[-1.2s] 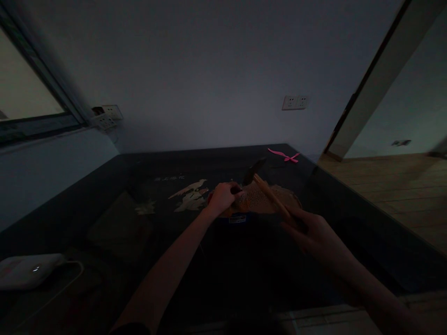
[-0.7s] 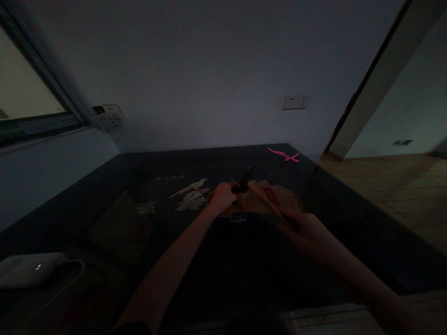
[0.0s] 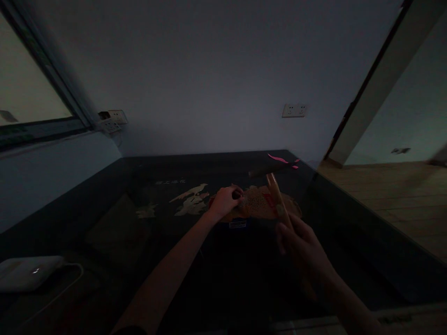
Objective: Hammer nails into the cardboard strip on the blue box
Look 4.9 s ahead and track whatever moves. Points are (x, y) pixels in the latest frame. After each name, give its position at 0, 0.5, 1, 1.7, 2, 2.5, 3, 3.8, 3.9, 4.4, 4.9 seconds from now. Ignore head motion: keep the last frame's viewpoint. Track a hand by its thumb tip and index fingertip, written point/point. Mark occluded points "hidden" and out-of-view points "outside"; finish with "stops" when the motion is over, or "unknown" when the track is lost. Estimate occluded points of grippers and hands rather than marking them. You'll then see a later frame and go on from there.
wooden-handled hammer: (277, 197) (292, 205) (300, 212) (321, 219) (314, 216) (314, 218) (316, 222) (304, 204) (307, 195) (270, 197) (275, 193)
small metal nail: hidden hidden hidden (223, 237) (239, 190) (243, 188) (245, 195) stops
left hand: (243, 199)/(244, 194) (217, 199)/(221, 195) (201, 263)/(208, 260) (217, 241)/(222, 238) (238, 194)/(237, 192) (243, 186)/(241, 185) (246, 194)/(245, 194) (246, 197)/(246, 196) stops
right hand: (279, 225)/(273, 218) (285, 234)/(282, 235) (284, 243)/(285, 246) (285, 251)/(293, 251) (286, 249)/(283, 245) (283, 251)/(287, 259) (283, 251)/(287, 259) (290, 242)/(293, 250) (296, 236)/(302, 244) (289, 233)/(295, 236) (293, 231)/(296, 234)

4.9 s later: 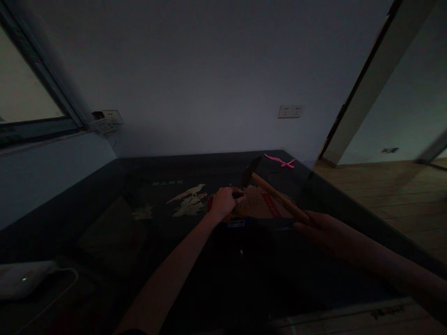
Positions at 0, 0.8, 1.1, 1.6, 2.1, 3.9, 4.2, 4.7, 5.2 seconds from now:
wooden-handled hammer: (272, 192) (272, 192) (271, 198) (271, 192) (266, 201) (267, 196) (266, 198) (271, 193) (288, 209)
left hand: (243, 198)/(243, 195) (243, 198)/(243, 196) (243, 198)/(243, 195) (244, 197)/(243, 195) (239, 198)/(240, 195) (241, 199)/(241, 196) (241, 200)/(241, 196) (242, 200)/(241, 198) (226, 188)/(227, 187)
right hand: (291, 229)/(294, 232) (292, 230)/(298, 233) (289, 231)/(294, 235) (289, 228)/(295, 233) (287, 230)/(290, 234) (286, 229)/(288, 234) (286, 231)/(289, 235) (292, 231)/(297, 236) (308, 252)/(298, 245)

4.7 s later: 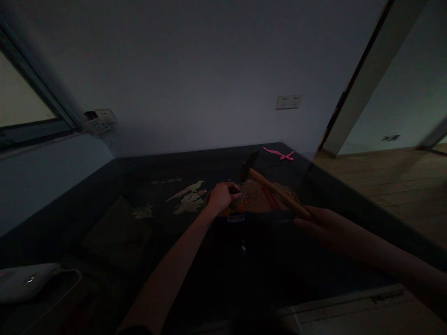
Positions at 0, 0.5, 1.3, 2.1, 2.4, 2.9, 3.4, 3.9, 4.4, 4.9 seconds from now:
wooden-handled hammer: (270, 186) (287, 202) (299, 222) (316, 264) (302, 273) (290, 250) (282, 223) (273, 208) stops
brown cardboard strip: (254, 198) (254, 198) (253, 197) (266, 188) (277, 178) (283, 172) stops
blue box: (236, 221) (236, 221) (237, 220) (249, 208) (262, 197) (269, 190) stops
left hand: (241, 195)/(240, 193) (224, 183)/(225, 183) (229, 217)/(228, 190) (245, 205)/(240, 184) (259, 194)/(251, 177) (267, 187)/(258, 172) (262, 175)/(250, 161) (250, 210)/(244, 200) (254, 213)/(248, 197) (255, 213)/(249, 196)
right hand: (291, 224)/(296, 228) (307, 244)/(298, 237) (314, 273)/(303, 262) (341, 297)/(331, 284) (328, 295)/(321, 280) (311, 264)/(307, 254) (301, 229)/(298, 222) (289, 210)/(286, 203) (284, 208)/(282, 202) (282, 207)/(279, 201)

